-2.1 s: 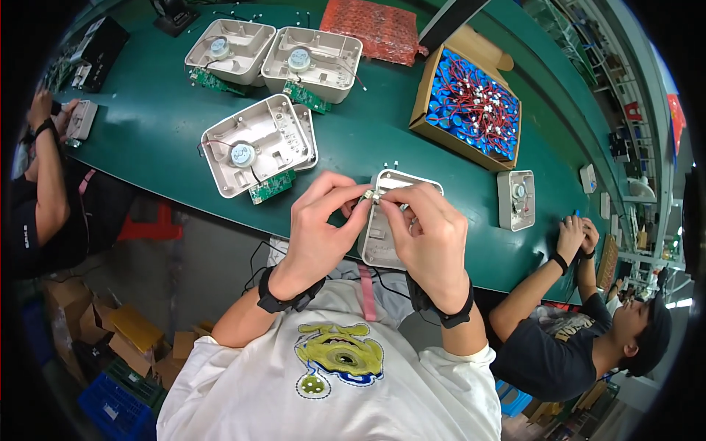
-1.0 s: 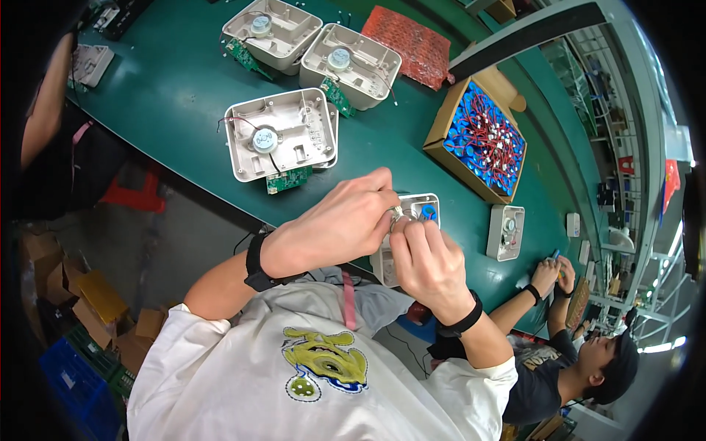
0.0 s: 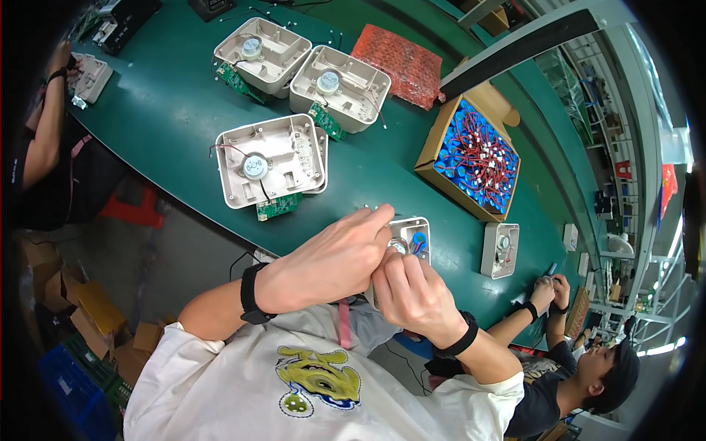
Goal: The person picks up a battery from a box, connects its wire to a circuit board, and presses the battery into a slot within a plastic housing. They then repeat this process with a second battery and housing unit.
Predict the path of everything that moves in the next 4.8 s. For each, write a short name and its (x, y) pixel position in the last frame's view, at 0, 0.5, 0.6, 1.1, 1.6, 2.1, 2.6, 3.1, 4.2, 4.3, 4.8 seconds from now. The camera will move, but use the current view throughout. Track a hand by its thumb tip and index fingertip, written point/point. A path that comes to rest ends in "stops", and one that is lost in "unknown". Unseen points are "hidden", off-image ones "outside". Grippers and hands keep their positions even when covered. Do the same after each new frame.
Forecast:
white plastic housing with speaker: (402, 256) (402, 256) (402, 256) (402, 256) (407, 253) (474, 263) (503, 259) stops
green circuit board: (383, 239) (382, 236) (383, 239) (379, 246) (383, 278) (460, 269) (484, 265) stops
green circuit board: hidden hidden hidden hidden hidden (347, 254) (355, 249) (356, 245) (370, 240) (373, 242) (374, 245)
left hand: (369, 259)/(373, 248) (370, 244)/(381, 237) (371, 245)/(384, 235) (369, 250)/(383, 236) (372, 278)/(382, 254) (360, 255)/(354, 214) (369, 247)/(369, 214) (369, 246)/(370, 216) (372, 246)/(374, 234) (374, 246)/(376, 235) (375, 250)/(380, 239)
right hand: (396, 273)/(392, 259) (395, 267)/(392, 254) (398, 255)/(398, 246) (388, 251)/(390, 246) (364, 285)/(416, 241) (450, 272)/(486, 252) (412, 305)/(411, 288) (404, 298)/(399, 291) (394, 254)/(394, 255) stops

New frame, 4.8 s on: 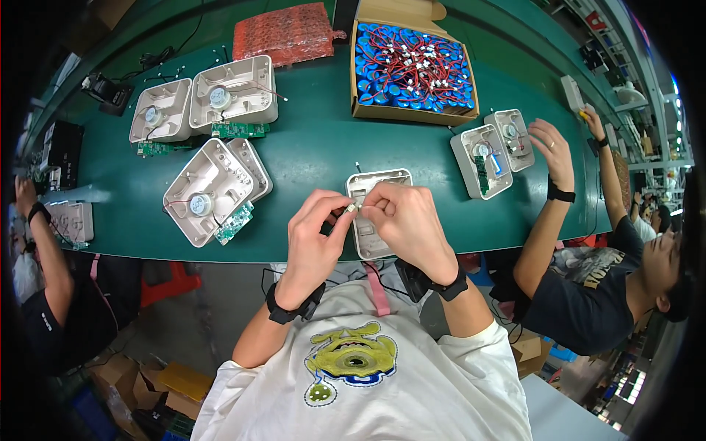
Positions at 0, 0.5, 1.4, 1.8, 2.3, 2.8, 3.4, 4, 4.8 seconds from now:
white plastic housing with speaker: (381, 213) (381, 213) (381, 213) (381, 213) (381, 213) (381, 213) (381, 213) (381, 213) (440, 172)
blue battery with wire: hidden hidden (410, 85) (407, 180) (390, 178) (387, 177) (392, 187) (418, 171) (447, 155)
green circuit board: (347, 209) (343, 206) (344, 206) (344, 203) (346, 202) (350, 211) (354, 229) (346, 203) hidden
left hand: (352, 214)/(350, 201) (349, 211)/(346, 201) (347, 211)/(346, 200) (349, 207)/(347, 196) (349, 207)/(345, 195) (352, 211)/(350, 199) (349, 209)/(346, 194) (355, 209)/(352, 197) (280, 248)/(275, 234)
right hand: (369, 207)/(372, 206) (368, 200)/(371, 193) (498, 46)/(482, 32) (435, 146)/(428, 140) (366, 204)/(366, 207) (368, 205)/(370, 206) (373, 247)/(390, 206) (370, 208)/(370, 194) (423, 207)/(440, 175)

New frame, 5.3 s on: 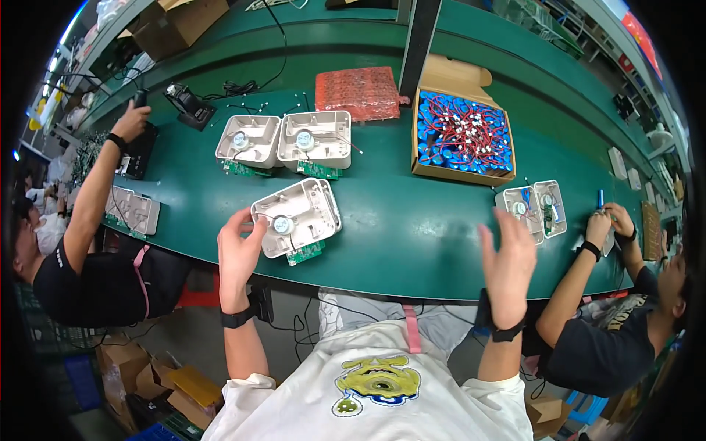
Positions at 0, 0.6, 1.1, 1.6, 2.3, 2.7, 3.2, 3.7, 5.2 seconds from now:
white plastic housing with speaker: (292, 217) (405, 280) (433, 273) stops
green circuit board: (306, 252) (372, 288) (401, 286) (396, 276) (404, 265) (406, 267) (408, 270) (395, 260) (392, 252)
left hand: (262, 216)/(256, 208) (404, 242)/(411, 225) (396, 263)/(388, 234) (404, 278)/(399, 261) (407, 272)/(402, 260) (408, 273)/(404, 261) (408, 279)/(406, 266) (400, 268)/(393, 257) (389, 258)/(385, 248)
right hand: (485, 229)/(499, 211) (407, 269)/(417, 251) (451, 250)/(450, 247) (458, 249)/(451, 245) (421, 266)/(426, 262) (421, 265)/(424, 266) (421, 268)/(421, 272) (448, 214)/(448, 204) (444, 236)/(438, 228)

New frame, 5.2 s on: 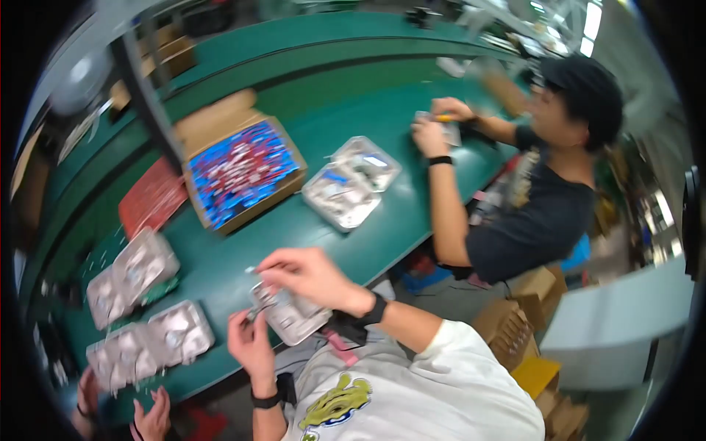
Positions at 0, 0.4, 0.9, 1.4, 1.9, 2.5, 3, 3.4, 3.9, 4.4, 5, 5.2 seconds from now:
white plastic housing with speaker: (291, 310) (291, 310) (291, 310) (291, 310) (291, 310) (291, 310) (285, 297) (289, 244) (324, 193) stops
white plastic housing with speaker: (182, 333) (182, 333) (182, 333) (182, 333) (182, 333) (182, 333) (182, 333) (182, 333) (182, 333) (213, 323) (250, 282) (254, 282)
white plastic housing with speaker: (136, 352) (136, 352) (136, 352) (136, 352) (136, 352) (136, 352) (136, 352) (136, 352) (136, 352) (166, 347) (205, 328) (206, 335)
white plastic housing with speaker: (105, 365) (105, 365) (105, 365) (105, 365) (105, 365) (105, 365) (105, 365) (105, 365) (105, 365) (129, 372) (152, 349) (141, 352)
blue battery with wire: hidden (266, 294) hidden hidden hidden hidden (281, 286) (296, 236) (315, 180) stops
green circuit board: (250, 316) (254, 318) (256, 315) (255, 314) (256, 316) (256, 316) (280, 316) (293, 287) (312, 248) (332, 208) stops
left hand: (257, 320)/(248, 315) (264, 320)/(253, 313) (266, 317)/(253, 311) (261, 318)/(251, 310) (263, 319)/(252, 312) (264, 317)/(254, 310) (286, 317)/(277, 303) (266, 317)/(252, 302) (96, 389)/(86, 391) (140, 376)/(128, 367) (154, 357)/(141, 353) (145, 359)/(127, 352)
right hand: (263, 279)/(256, 276) (260, 281)/(256, 277) (267, 311)/(270, 308) (267, 313)/(271, 312) (267, 312)/(269, 311) (269, 313)/(267, 308) (297, 328)/(286, 282) (298, 270)/(289, 229) (326, 214)/(323, 174) (244, 341)/(202, 322) (278, 297)/(235, 263) (284, 292)/(237, 262)

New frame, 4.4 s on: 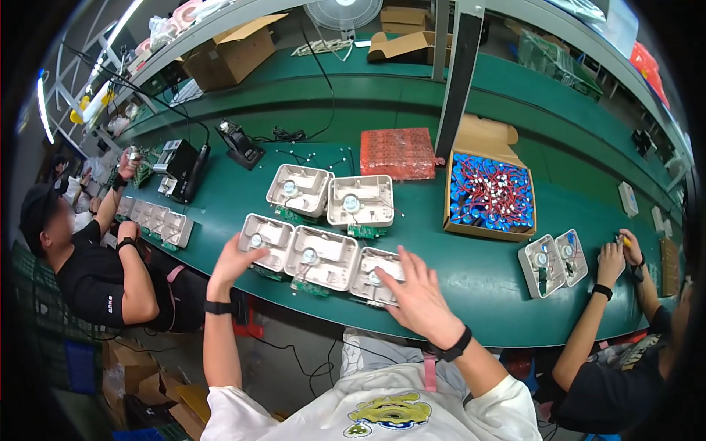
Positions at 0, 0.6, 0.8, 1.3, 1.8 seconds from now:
white plastic housing with speaker: (381, 277) (441, 276) (445, 279) (437, 279) (456, 281)
white plastic housing with speaker: (322, 257) (375, 275) (382, 283) stops
white plastic housing with speaker: (265, 241) (313, 249) (331, 250) stops
left hand: (266, 251)/(259, 235) (303, 254)/(290, 239) (310, 253)/(302, 235) (422, 262)/(427, 263) (413, 248)/(415, 247)
right hand: (391, 309)/(379, 270) (448, 303)/(448, 255) (456, 304)/(453, 256) (450, 302)/(452, 252) (464, 311)/(472, 260)

